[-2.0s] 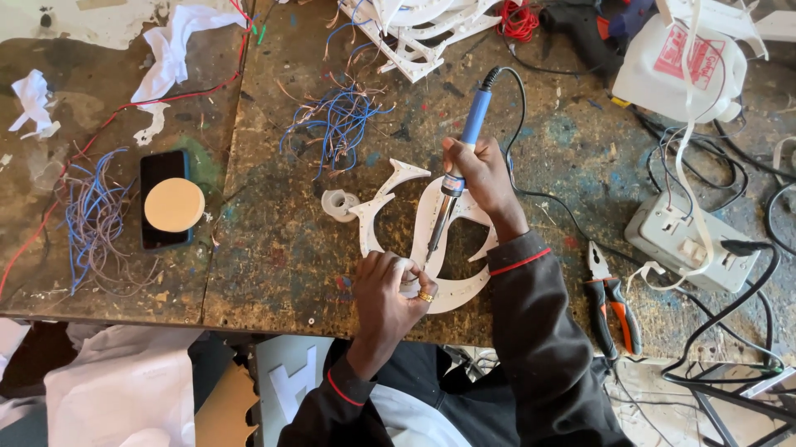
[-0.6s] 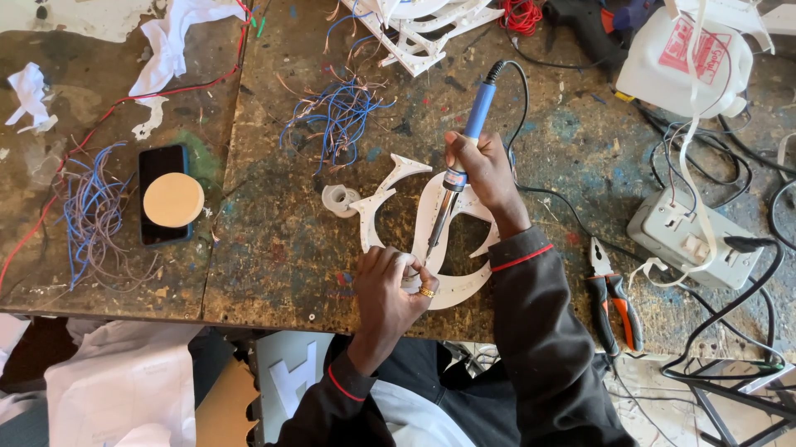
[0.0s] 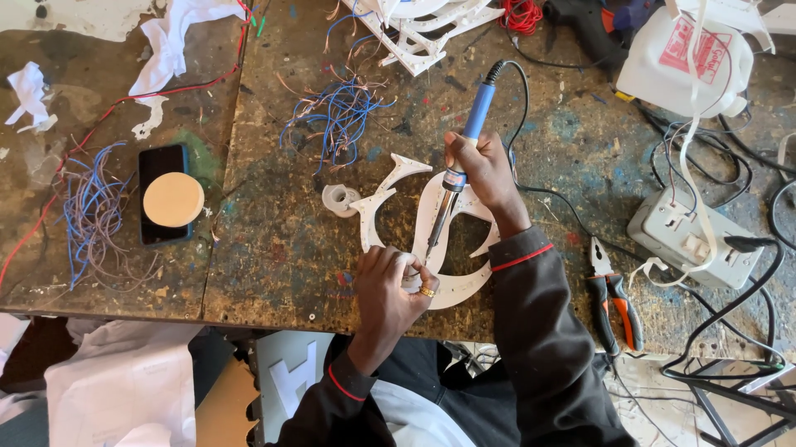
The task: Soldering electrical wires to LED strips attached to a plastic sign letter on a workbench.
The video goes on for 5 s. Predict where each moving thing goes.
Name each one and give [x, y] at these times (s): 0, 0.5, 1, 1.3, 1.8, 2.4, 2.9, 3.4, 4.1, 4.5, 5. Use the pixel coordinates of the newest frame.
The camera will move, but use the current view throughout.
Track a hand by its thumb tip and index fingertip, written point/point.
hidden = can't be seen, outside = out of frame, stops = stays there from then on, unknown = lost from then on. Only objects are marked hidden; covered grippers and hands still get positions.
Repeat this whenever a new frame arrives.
blue-handled soldering iron: [459, 168] [458, 168] [459, 167] [458, 166] [459, 166] [459, 167] [459, 165] [461, 164] [469, 158] [490, 145] [515, 145]
left hand: [418, 271]/[415, 271] [418, 270]/[415, 270] [419, 271]/[416, 270] [418, 271]/[415, 269] [419, 271]/[415, 270] [419, 271]/[416, 271] [419, 270]/[415, 269] [419, 270]/[414, 270] [419, 272]/[414, 270] [426, 271]/[415, 272] [304, 180]/[294, 171]
right hand: [446, 133]/[450, 167] [445, 133]/[450, 167] [446, 132]/[450, 167] [445, 133]/[449, 168] [445, 132]/[448, 167] [446, 131]/[450, 166] [446, 130]/[450, 165] [448, 128]/[450, 163] [458, 122]/[457, 156] [491, 108]/[483, 140] [526, 104]/[511, 132]

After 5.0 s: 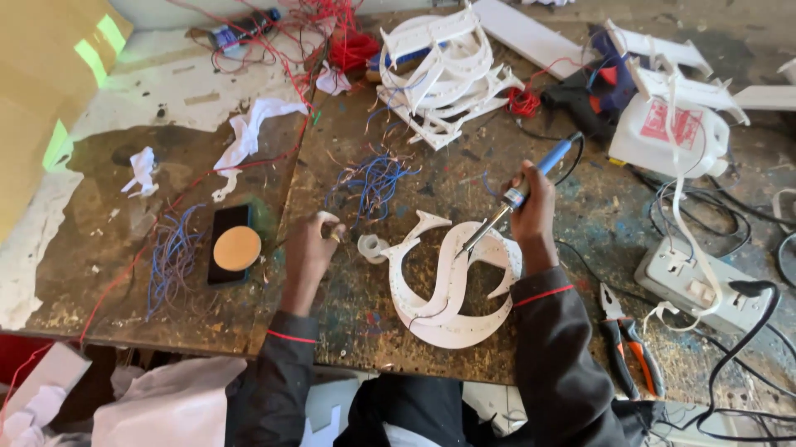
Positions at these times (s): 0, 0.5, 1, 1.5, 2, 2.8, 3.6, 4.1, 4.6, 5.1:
blue-handled soldering iron: [519, 194] [522, 194] [521, 170] [465, 172] [473, 173] [470, 178] [469, 175] [464, 176] [475, 170] [500, 181]
short blue wire: hidden [323, 187] [358, 184] [409, 225] [404, 252] [418, 236] [419, 238] [412, 239] [407, 211] [376, 273]
left hand: [343, 226]/[336, 219] [289, 187]/[291, 185] [366, 158]/[361, 158] [438, 196]/[435, 197] [437, 198]/[441, 195] [445, 208]/[446, 208] [441, 207]/[446, 215] [446, 209]/[458, 219] [422, 195]/[421, 195] [373, 271]/[377, 270]
right hand: [525, 161]/[515, 184] [530, 163]/[518, 184] [534, 161]/[515, 150] [447, 196]/[467, 174] [458, 193]/[477, 176] [454, 192]/[466, 181] [454, 191]/[468, 179] [455, 191]/[466, 179] [459, 180]/[472, 173] [509, 165]/[497, 175]

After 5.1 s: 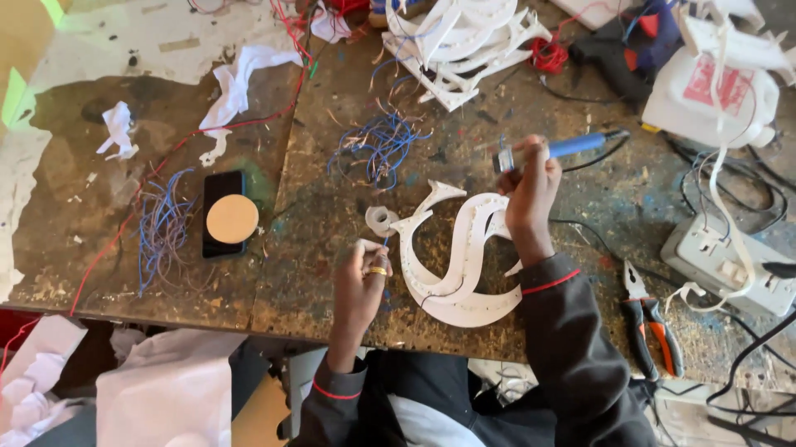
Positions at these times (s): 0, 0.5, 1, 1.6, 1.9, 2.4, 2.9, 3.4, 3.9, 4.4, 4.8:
blue-handled soldering iron: [522, 155] [485, 173] [480, 175] [482, 174] [482, 174] [483, 172] [485, 172] [528, 155] [524, 173] [514, 187] [504, 194]
short blue wire: [384, 255] [389, 242] [389, 242] [389, 242] [389, 241] [388, 242] [389, 241] [381, 259] [448, 299] [460, 303] [461, 301]
left hand: [381, 252]/[385, 252] [389, 245]/[391, 234] [391, 243]/[389, 233] [393, 242]/[390, 233] [393, 242]/[391, 235] [390, 240]/[389, 235] [390, 240]/[391, 234] [389, 254]/[386, 250] [448, 301]/[437, 307] [463, 296]/[454, 300] [464, 297]/[457, 305]
right hand: [534, 138]/[519, 148] [494, 151]/[480, 168] [490, 152]/[474, 169] [494, 152]/[477, 170] [491, 151]/[474, 169] [495, 151]/[477, 168] [498, 149]/[478, 165] [542, 142]/[527, 153] [527, 145]/[528, 167] [504, 158]/[509, 186] [487, 164]/[492, 193]

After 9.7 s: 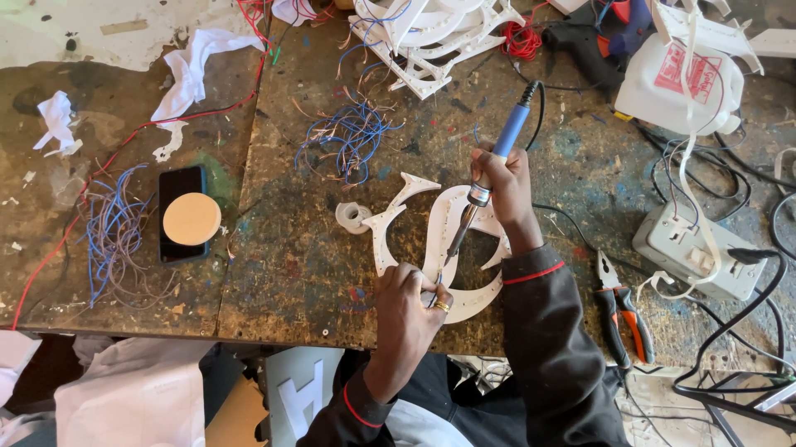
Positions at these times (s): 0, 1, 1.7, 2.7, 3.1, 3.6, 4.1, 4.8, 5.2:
blue-handled soldering iron: [485, 183] [503, 169] [511, 166] [518, 162] [575, 156] [601, 156] [597, 163] [583, 166] [585, 163]
white plastic letter S: [440, 241] [440, 241] [440, 241] [440, 241] [438, 251] [379, 52] [416, 25] stops
small solder spool: [352, 216] [352, 216] [352, 216] [352, 216] [352, 216] [352, 216] [346, 241] [340, 271] [489, 375]
left hand: [437, 291]/[428, 294] [437, 291]/[428, 294] [433, 292]/[426, 295] [445, 288]/[420, 289] [441, 293]/[418, 269] [365, 121]/[342, 94] [376, 190]/[342, 164] [353, 273]/[330, 260] [470, 376]/[480, 364]
right hand: [473, 152]/[478, 180] [503, 140]/[501, 164] [515, 135]/[509, 162] [523, 131]/[518, 156] [582, 127]/[582, 142] [620, 125]/[609, 141] [617, 130]/[607, 149] [601, 133]/[591, 151] [600, 134]/[592, 150]

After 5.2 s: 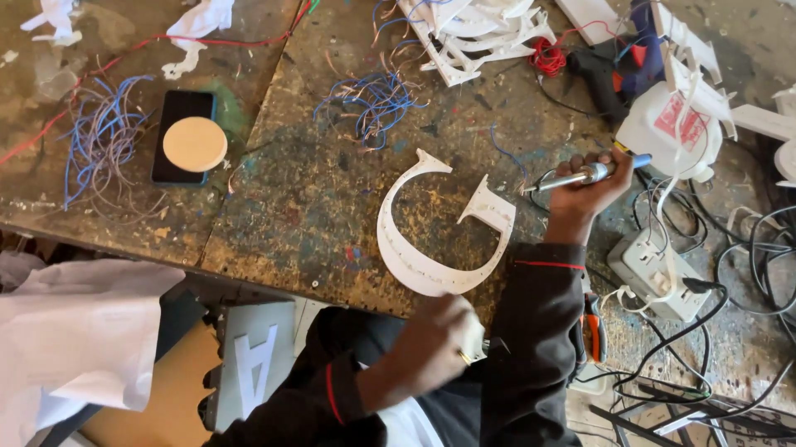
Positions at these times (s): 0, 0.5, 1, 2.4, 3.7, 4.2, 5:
blue-handled soldering iron: [593, 173] [592, 174] [590, 173] [472, 170] [454, 178] stops
white plastic letter G: [415, 269] [401, 256] [389, 220] stops
small solder spool: [473, 343] [459, 291] [402, 295] [359, 232] [370, 248] stops
left hand: [453, 343]/[466, 332] [447, 296]/[455, 278] [386, 293]/[409, 283] [371, 230]/[372, 211] [380, 249]/[379, 244] [377, 248]/[375, 247] [381, 251]/[382, 250]
right hand: [612, 149]/[602, 161] [617, 150]/[604, 162] [614, 149]/[602, 162] [473, 142]/[463, 164] [453, 154]/[446, 172] [448, 157]/[442, 175] [448, 155]/[440, 174]

